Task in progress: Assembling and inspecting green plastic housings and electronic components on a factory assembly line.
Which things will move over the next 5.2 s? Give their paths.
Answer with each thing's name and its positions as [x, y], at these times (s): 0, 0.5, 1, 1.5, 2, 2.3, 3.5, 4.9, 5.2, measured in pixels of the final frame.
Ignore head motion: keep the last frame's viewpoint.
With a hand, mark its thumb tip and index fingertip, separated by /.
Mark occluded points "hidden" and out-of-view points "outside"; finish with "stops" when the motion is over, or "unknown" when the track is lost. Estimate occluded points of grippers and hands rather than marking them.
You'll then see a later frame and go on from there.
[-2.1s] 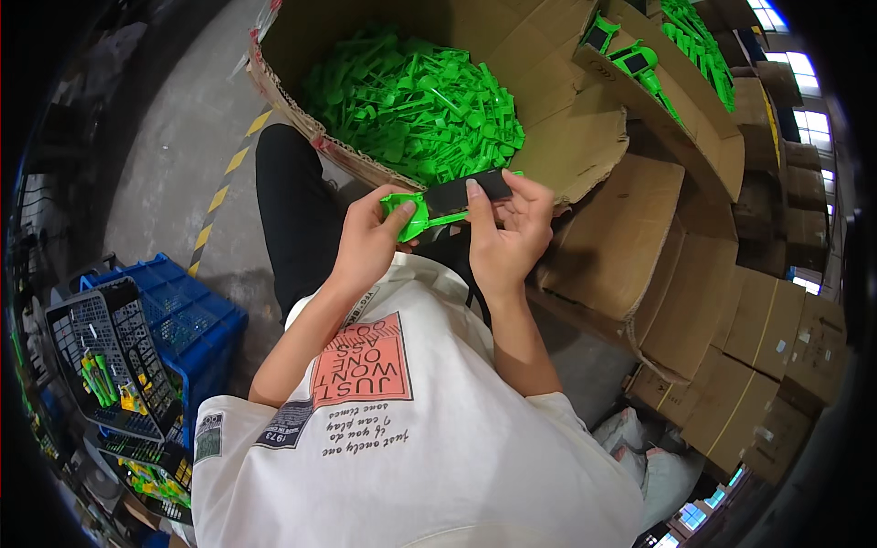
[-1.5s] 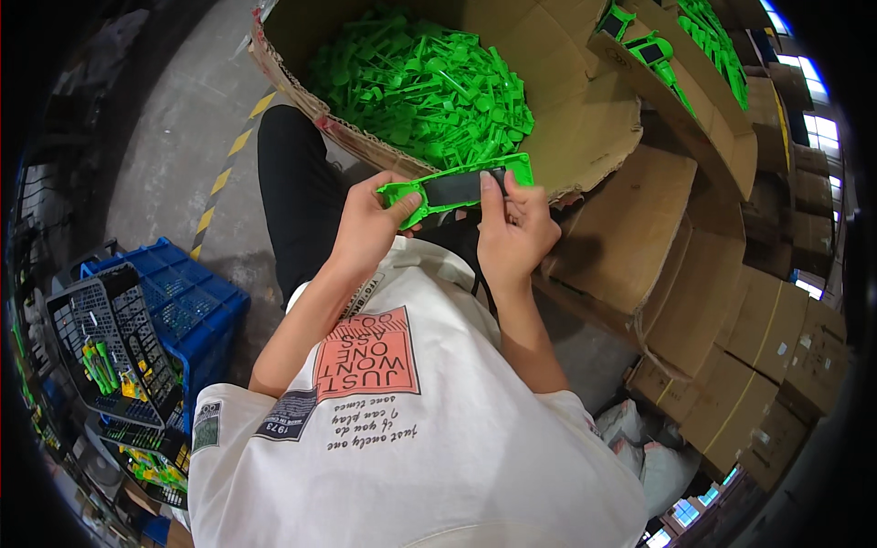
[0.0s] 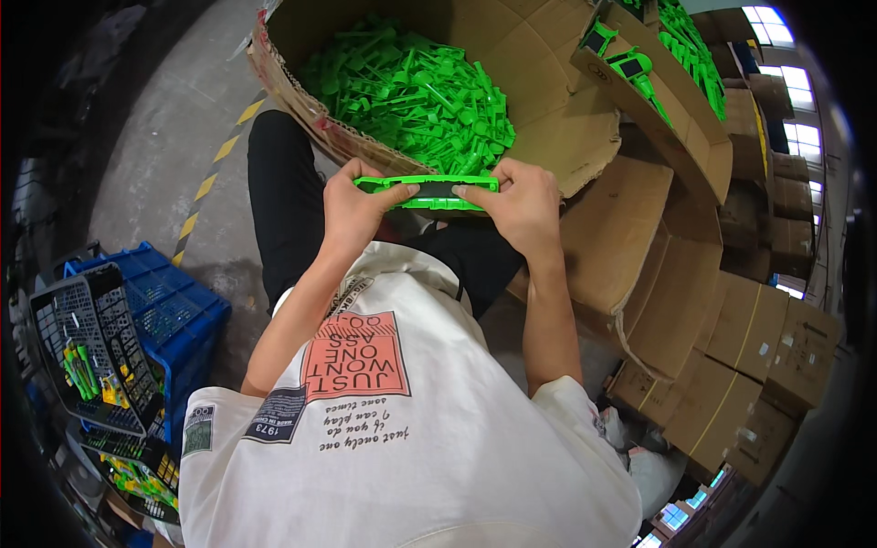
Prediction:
green plastic housing: [428, 192] [433, 187] [435, 197] [706, 118] [676, 103] [663, 102] [718, 196] stops
black rectangular panel: [437, 190] [444, 185] [432, 199] hidden hidden hidden [717, 199] stops
shallow cardboard tray: [658, 101] [658, 101] [658, 101] [658, 101] [658, 101] [658, 101] [687, 112] [692, 168] [684, 159]
left hand: [406, 187]/[381, 186] [417, 186]/[386, 189] [395, 169]/[395, 177] [303, 157]/[322, 168] [294, 174]/[299, 185] [293, 175]/[298, 186] [299, 174]/[300, 185] [307, 174]/[306, 187] [309, 174]/[308, 186]
right hand: [465, 191]/[498, 197] [468, 188]/[493, 168] [475, 227]/[476, 187] [705, 120]/[721, 138] [651, 116]/[654, 111] [652, 95]/[660, 99] [676, 150]/[681, 148] [682, 206]/[689, 204] [694, 219]/[707, 216]

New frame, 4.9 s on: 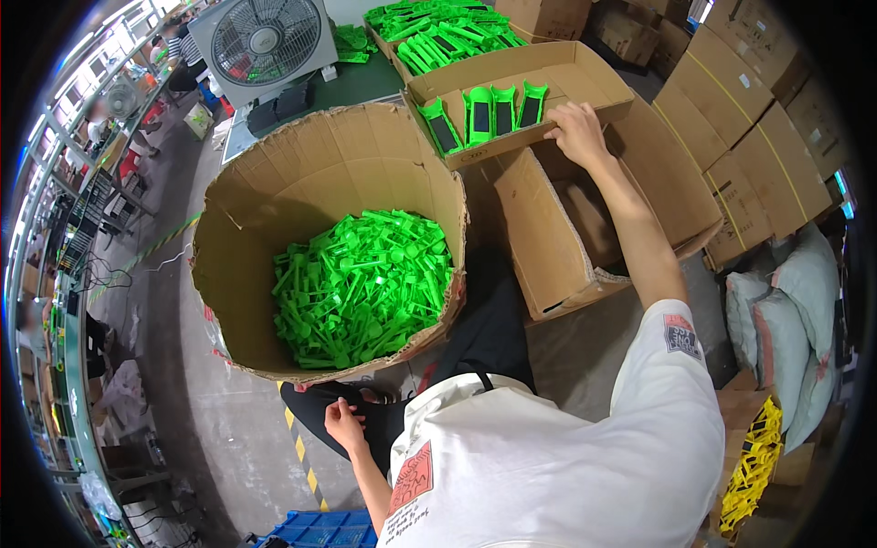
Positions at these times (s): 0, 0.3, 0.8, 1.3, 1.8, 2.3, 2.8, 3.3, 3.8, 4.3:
shallow cardboard tray: [518, 103] [511, 102] [513, 95] [527, 84] [524, 83] [529, 88] [529, 86] [553, 103] [532, 88] [511, 74]
right hand: [552, 131]/[552, 122] [574, 120]/[575, 104] [576, 109]/[582, 98] [584, 97]/[592, 89] [571, 98]/[566, 98] [563, 106]/[572, 105] [567, 107]/[572, 103] [607, 127]/[604, 123] [582, 105]/[581, 105] [547, 94]/[555, 97]

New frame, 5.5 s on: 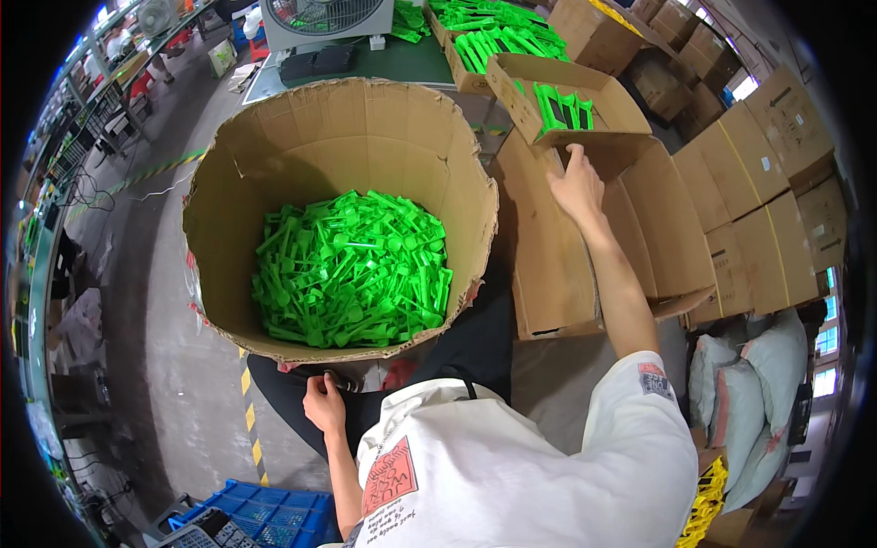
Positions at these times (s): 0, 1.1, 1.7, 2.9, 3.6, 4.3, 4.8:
shallow cardboard tray: [566, 101] [566, 101] [561, 113] [575, 114] [580, 115] [606, 127] [597, 120]
deep rectangular cardboard box: [603, 233] [603, 233] [603, 233] [603, 233] [603, 233] [598, 247] [604, 251]
left hand: [326, 374]/[326, 381] [335, 374]/[332, 382] [333, 372]/[330, 380] [335, 372]/[330, 380] [332, 374]/[327, 382] [502, 216]/[504, 186] [529, 157]/[539, 134]
right hand: [556, 166]/[572, 150] [569, 195]/[585, 176] [579, 152]/[578, 140] [605, 151]/[608, 124] [604, 155]/[607, 129] [677, 285]/[674, 301] [684, 312]/[678, 321]

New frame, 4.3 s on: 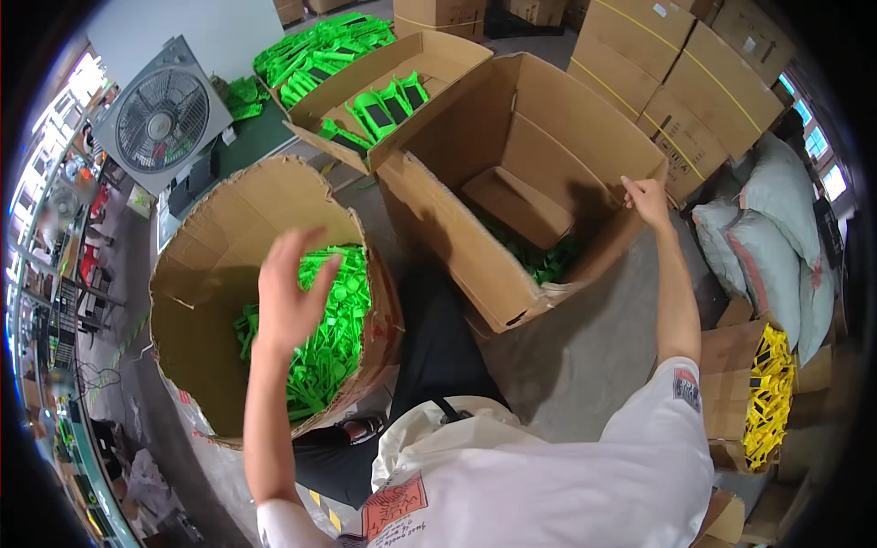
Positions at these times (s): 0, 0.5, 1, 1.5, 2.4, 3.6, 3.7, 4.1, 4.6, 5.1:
shallow cardboard tray: [389, 99] [411, 86] [420, 80] [407, 79] [366, 99] stops
deep rectangular cardboard box: [521, 192] [531, 192] [538, 191] [537, 189] [493, 195] stops
left hand: [334, 257]/[324, 228] [377, 162]/[374, 135] [382, 136]/[372, 131] [406, 137]/[388, 137] [135, 384]/[158, 350] [293, 356]/[276, 346] [292, 358]/[270, 343] [212, 211]/[210, 215] [202, 186]/[198, 171] [203, 185]/[201, 174]
right hand: [623, 184]/[630, 202] [646, 209]/[645, 221] [642, 226]/[643, 241] [642, 220]/[642, 234] [588, 183]/[584, 185] [414, 267]/[429, 254] [416, 269]/[432, 258] stops

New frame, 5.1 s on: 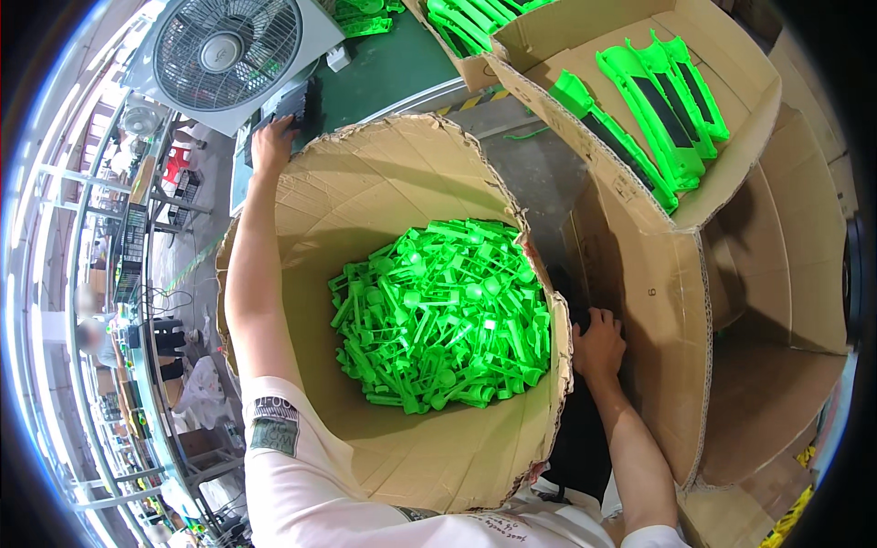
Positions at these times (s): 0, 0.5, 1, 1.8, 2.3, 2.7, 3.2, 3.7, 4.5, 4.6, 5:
stack of black panels: [274, 126] [275, 128] [276, 127] [275, 130] [282, 119] [289, 101] [201, 376] [384, 533] [379, 503] [374, 514] [370, 519]
left hand: [297, 130]/[293, 115] [300, 131]/[293, 111] [299, 129]/[292, 114] [301, 132]/[290, 115] [300, 132]/[298, 111] [303, 111]/[298, 92] [181, 356]/[197, 337] [374, 524]/[374, 514] [397, 498]/[397, 489] [393, 504]/[393, 495] [387, 509]/[387, 502]
right hand: [579, 327]/[596, 312] [579, 327]/[595, 313] [580, 327]/[597, 312] [579, 328]/[594, 313] [579, 328]/[595, 313] [579, 325]/[595, 312] [578, 318]/[593, 304] [611, 307]/[612, 299] [452, 345]/[453, 337] [449, 350]/[449, 342] [442, 338]/[444, 331]

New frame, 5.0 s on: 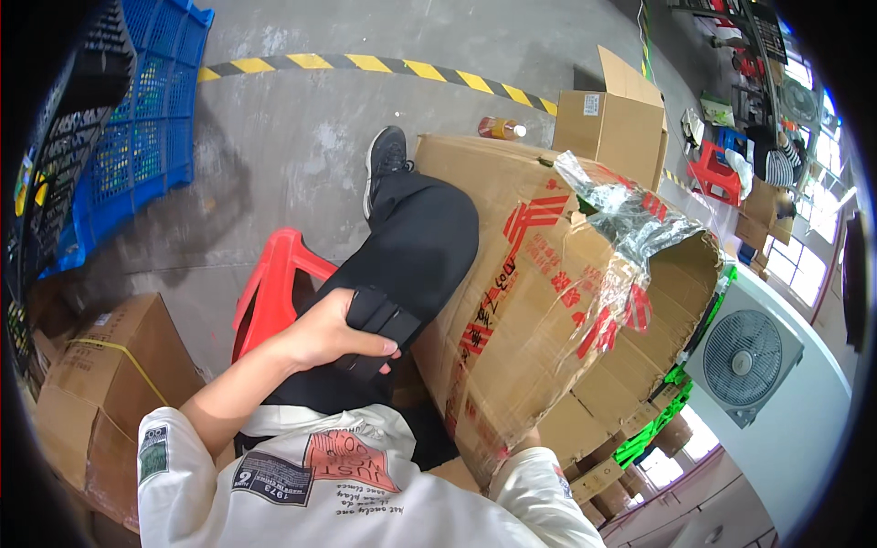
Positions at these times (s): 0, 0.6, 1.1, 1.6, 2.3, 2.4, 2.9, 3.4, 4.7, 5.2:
stack of black panels: [375, 330] [396, 365] [486, 470] [472, 475] [475, 475] [470, 478] [482, 474] [446, 433] [441, 425] [442, 425]
green plastic housing: hidden [575, 392] [503, 486] [482, 486] [524, 490] [523, 489] [521, 487] [491, 470] [486, 457] [489, 453]
black rectangular panel: hidden hidden hidden [485, 480] [516, 487] [517, 485] [515, 487] [511, 491] [487, 465] [494, 458]
left hand: [394, 349]/[398, 333] [415, 387]/[425, 352] [482, 486]/[497, 462] [468, 489]/[489, 467] [475, 488]/[478, 473] [474, 490]/[479, 475] [491, 482]/[494, 470] [460, 442]/[458, 432] [457, 437]/[451, 427] [459, 437]/[452, 427]
right hand: [478, 262]/[478, 255] [559, 411]/[563, 391] [476, 494]/[494, 486] [477, 494]/[486, 482] [522, 494]/[532, 481] [524, 494]/[533, 480] [521, 504]/[521, 485] [512, 491]/[527, 491] [496, 470]/[497, 472] [508, 464]/[510, 464]

